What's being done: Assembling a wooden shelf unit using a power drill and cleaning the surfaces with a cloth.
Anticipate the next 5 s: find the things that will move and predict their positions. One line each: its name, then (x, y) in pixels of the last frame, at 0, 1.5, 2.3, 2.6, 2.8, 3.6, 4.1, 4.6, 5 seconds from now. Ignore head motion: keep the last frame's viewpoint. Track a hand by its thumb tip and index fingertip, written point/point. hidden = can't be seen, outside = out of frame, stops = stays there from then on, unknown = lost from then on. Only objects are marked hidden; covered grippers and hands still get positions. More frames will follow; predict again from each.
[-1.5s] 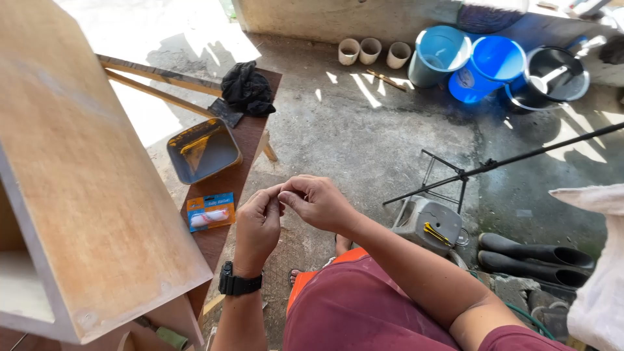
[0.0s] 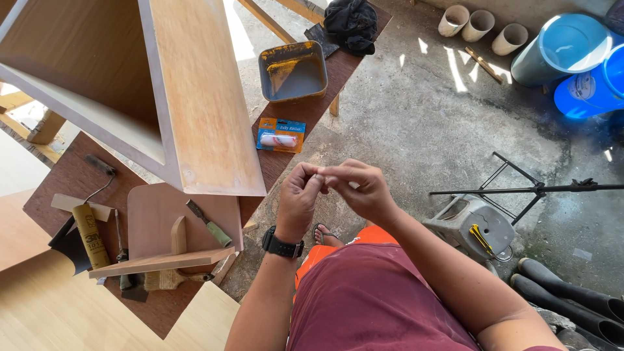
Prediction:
left hand: (319, 173)/(324, 172) (346, 161)/(350, 159) (356, 158)/(354, 161) (362, 163)/(367, 162) (366, 166)/(372, 160) (367, 163)/(370, 157) (370, 163)/(373, 157) (357, 168)/(361, 161) (338, 172)/(342, 171)
right hand: (329, 178)/(322, 172) (353, 157)/(351, 158) (375, 147)/(370, 155) (375, 149)/(375, 165) (373, 152)/(375, 168) (366, 152)/(368, 168) (369, 152)/(367, 167) (371, 155)/(360, 166) (357, 164)/(344, 170)

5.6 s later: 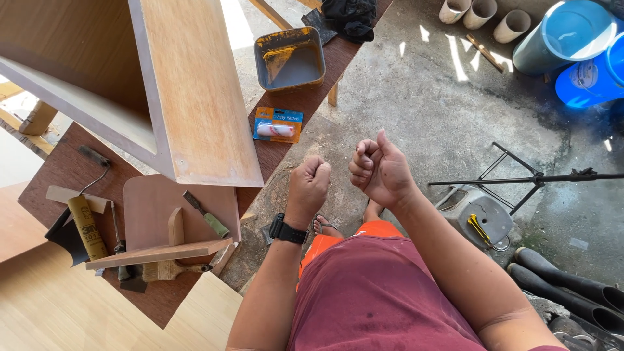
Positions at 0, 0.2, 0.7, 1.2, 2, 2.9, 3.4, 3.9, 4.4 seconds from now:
left hand: (325, 164)/(330, 175) (340, 162)/(338, 179) (339, 167)/(346, 163) (330, 168)/(332, 170) (342, 168)/(352, 164) (328, 165)/(332, 168) (344, 170)/(352, 171) (344, 177)/(351, 176) (339, 168)/(343, 167)
right hand: (381, 130)/(360, 151) (380, 131)/(357, 151) (383, 136)/(351, 147) (369, 143)/(344, 149) (383, 138)/(351, 146) (378, 131)/(346, 140) (379, 135)/(346, 141) (374, 138)/(350, 145) (378, 142)/(349, 144)

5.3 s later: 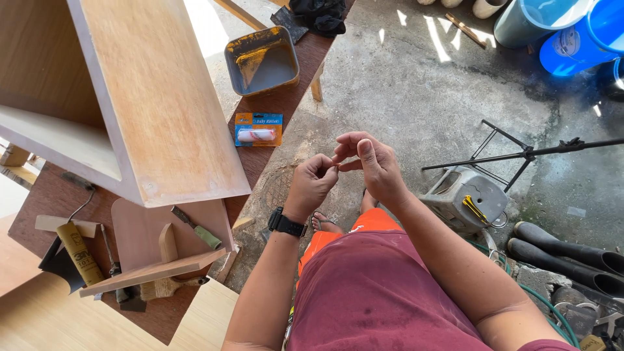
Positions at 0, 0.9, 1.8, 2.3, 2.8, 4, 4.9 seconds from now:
yellow cordless drill with mixing paddle: hidden hidden outside outside outside (402, 72) (297, 258)
left hand: (335, 171)/(338, 172) (429, 80)/(432, 87) outside outside outside (389, 63)/(376, 94) (296, 232)/(292, 246)
right hand: (363, 137)/(338, 140) (487, 20)/(449, 37) outside outside outside (383, 80)/(371, 86) (308, 228)/(294, 238)

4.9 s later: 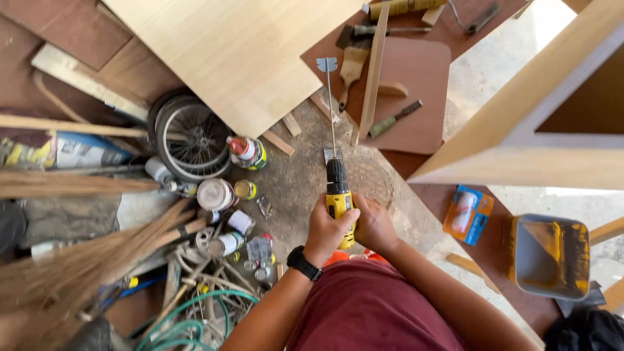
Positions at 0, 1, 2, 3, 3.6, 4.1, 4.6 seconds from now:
yellow cordless drill with mixing paddle: (339, 208) (367, 42) outside (422, 28) (419, 15) stops
left hand: (359, 212)/(344, 199) (381, 48)/(385, 36) outside (368, 10)/(374, 3) (376, 35)/(368, 43) (387, 98)/(390, 102) (400, 185)/(407, 196)
right hand: (351, 218)/(348, 202) (371, 72)/(388, 37) (339, 20)/outside (415, 40)/(432, 24) (424, 46)/(423, 45) (402, 147)/(394, 151) (390, 192)/(397, 182)

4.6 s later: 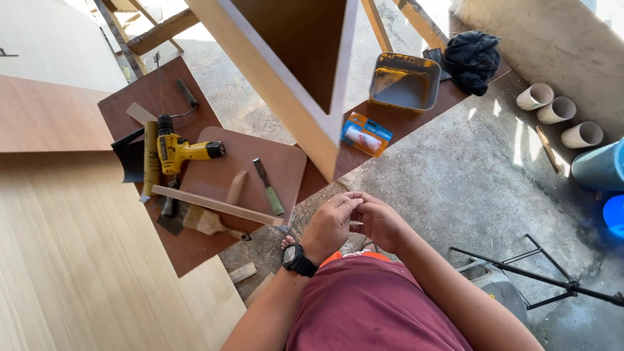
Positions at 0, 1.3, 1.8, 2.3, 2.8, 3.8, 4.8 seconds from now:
left hand: (354, 205)/(365, 199) (345, 184)/(349, 181) (342, 183)/(346, 180) (366, 192)/(366, 189) (348, 191)/(348, 192) (296, 140)/(298, 122) (354, 139)/(349, 127)
right hand: (354, 208)/(343, 199) (358, 169)/(350, 160) (326, 153)/(325, 118) (319, 136)/(310, 95) (330, 158)/(328, 130) (338, 136)/(329, 112) (374, 157)/(376, 175)

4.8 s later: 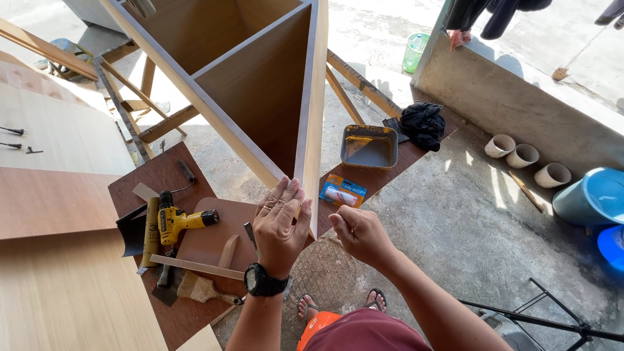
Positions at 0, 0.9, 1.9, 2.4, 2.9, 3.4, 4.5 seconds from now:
left hand: (311, 202)/(306, 193) (354, 237)/(367, 221) (412, 232)/(426, 232) (446, 234)/(454, 234) (442, 219)/(431, 235) (439, 188)/(427, 207) (344, 14)/outside
right hand: (335, 215)/(340, 230) (362, 224)/(356, 215) (415, 244)/(401, 221) (442, 241)/(437, 229) (452, 215)/(448, 230) (461, 173)/(452, 198) (417, 65)/(409, 70)

